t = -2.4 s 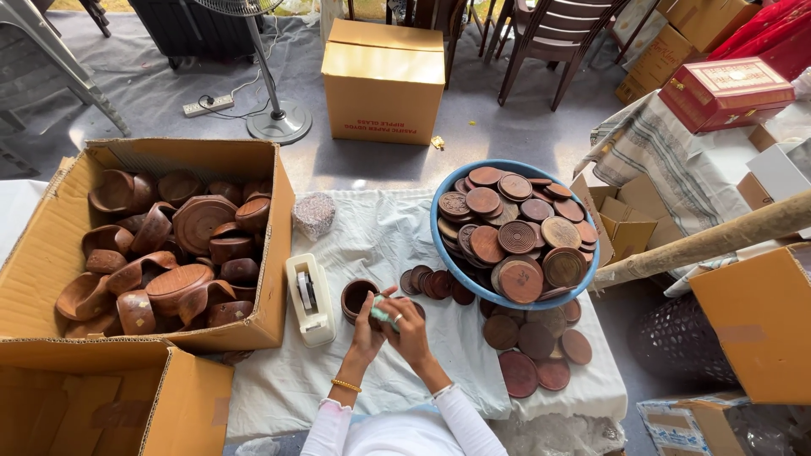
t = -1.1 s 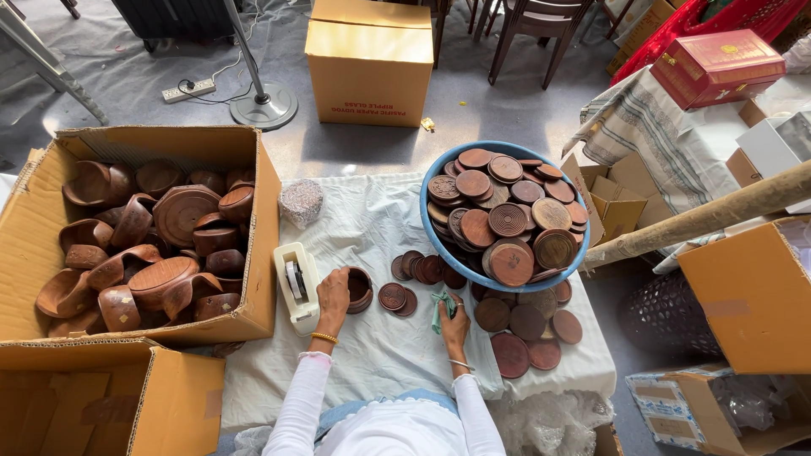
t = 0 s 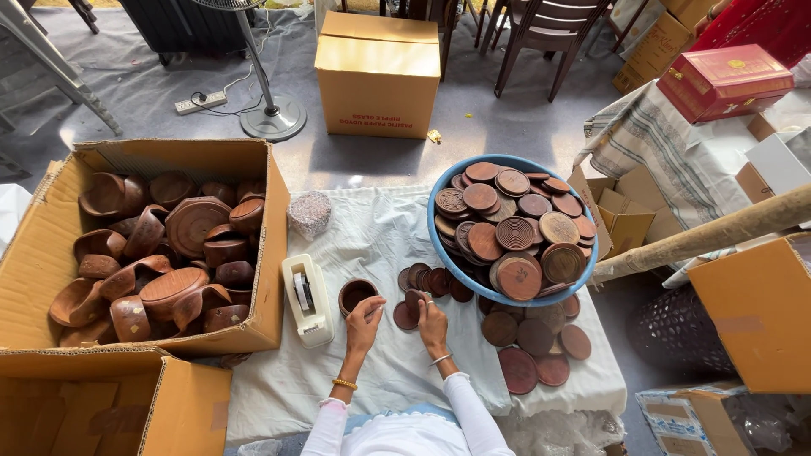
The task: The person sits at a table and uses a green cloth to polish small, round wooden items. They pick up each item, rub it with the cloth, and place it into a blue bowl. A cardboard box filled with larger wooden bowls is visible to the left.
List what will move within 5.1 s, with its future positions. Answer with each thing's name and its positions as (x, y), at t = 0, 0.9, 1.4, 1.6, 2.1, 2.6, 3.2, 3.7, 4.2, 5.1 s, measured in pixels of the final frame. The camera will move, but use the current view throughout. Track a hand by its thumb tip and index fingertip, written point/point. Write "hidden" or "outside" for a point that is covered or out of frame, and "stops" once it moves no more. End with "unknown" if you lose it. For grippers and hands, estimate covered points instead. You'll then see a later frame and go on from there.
green polishing cloth: hidden (374, 320) (382, 320) (393, 316) (373, 312) (377, 316) (381, 305) stops
small round wooden coaster: (414, 301) (382, 303) (379, 303) (378, 303) (376, 304) (381, 305) hidden hidden hidden hidden
left hand: (381, 307)/(385, 300) (364, 297)/(380, 285) (382, 303)/(399, 294) (381, 304)/(399, 299) (360, 298)/(381, 292) (368, 299)/(379, 290) (390, 310)/(399, 306) (391, 310)/(393, 300) (389, 308)/(392, 300) (388, 310)/(400, 308)
right hand: (419, 300)/(420, 291) (375, 330)/(368, 316) (387, 324)/(381, 306) (400, 312)/(397, 295) (382, 326)/(380, 303) (377, 330)/(379, 304) (383, 327)/(383, 299) (383, 326)/(384, 298) (384, 325)/(383, 299) (379, 329)/(374, 302)

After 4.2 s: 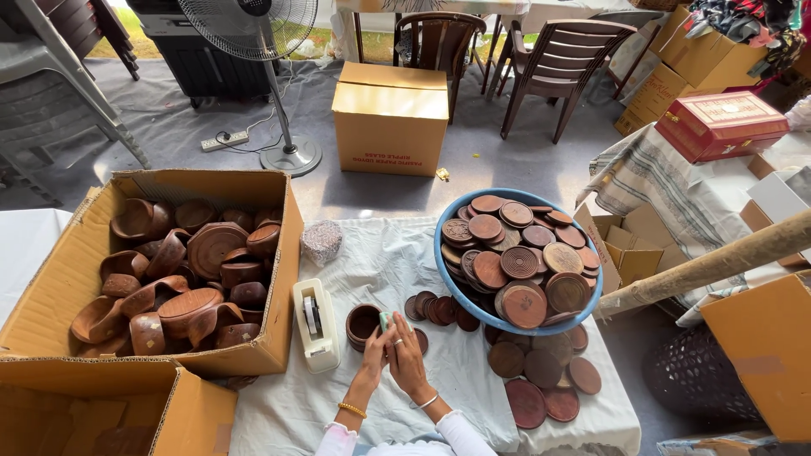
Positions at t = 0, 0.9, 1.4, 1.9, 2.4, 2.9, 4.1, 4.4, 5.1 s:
left hand: (393, 329)/(396, 322) (392, 330)/(404, 330) (394, 335)/(397, 322) (392, 333)/(397, 322) (388, 330)/(393, 321) (381, 323)/(389, 318) (387, 335)/(397, 328) (382, 330)/(394, 325) (373, 325)/(384, 318)

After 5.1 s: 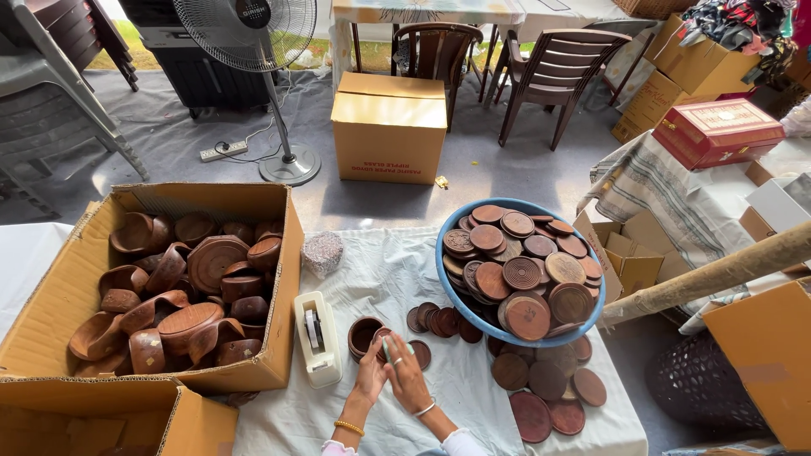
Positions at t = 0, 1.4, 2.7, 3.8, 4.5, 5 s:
green polishing cloth: (387, 348) (389, 345) (400, 346) (409, 339) (395, 329) (396, 328)
left hand: (378, 338)/(388, 331) (381, 340)/(396, 333) (384, 344)/(406, 347) (386, 345)/(407, 344) (358, 330)/(389, 315) (354, 334)/(389, 314)
right hand: (389, 360)/(390, 334) (386, 358)/(390, 331) (382, 367)/(375, 343) (390, 359)/(387, 332) (402, 335)/(393, 317) (401, 333)/(396, 313)

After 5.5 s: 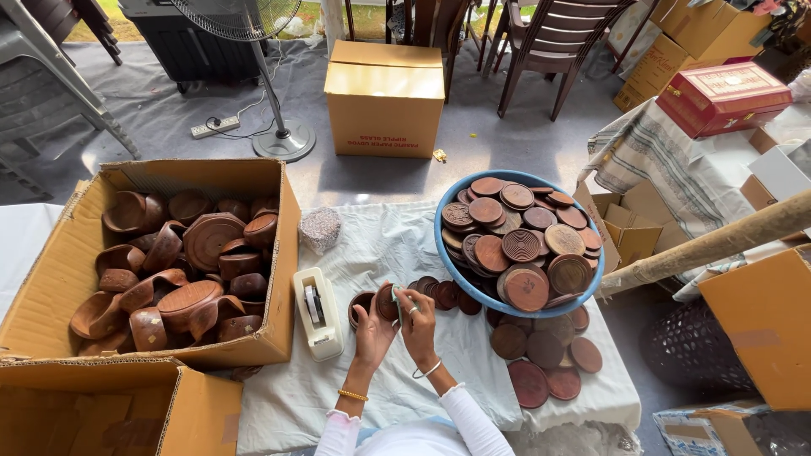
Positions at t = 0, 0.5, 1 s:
left hand: (354, 305)/(389, 283) (400, 319)/(396, 292) (401, 318)/(399, 296)

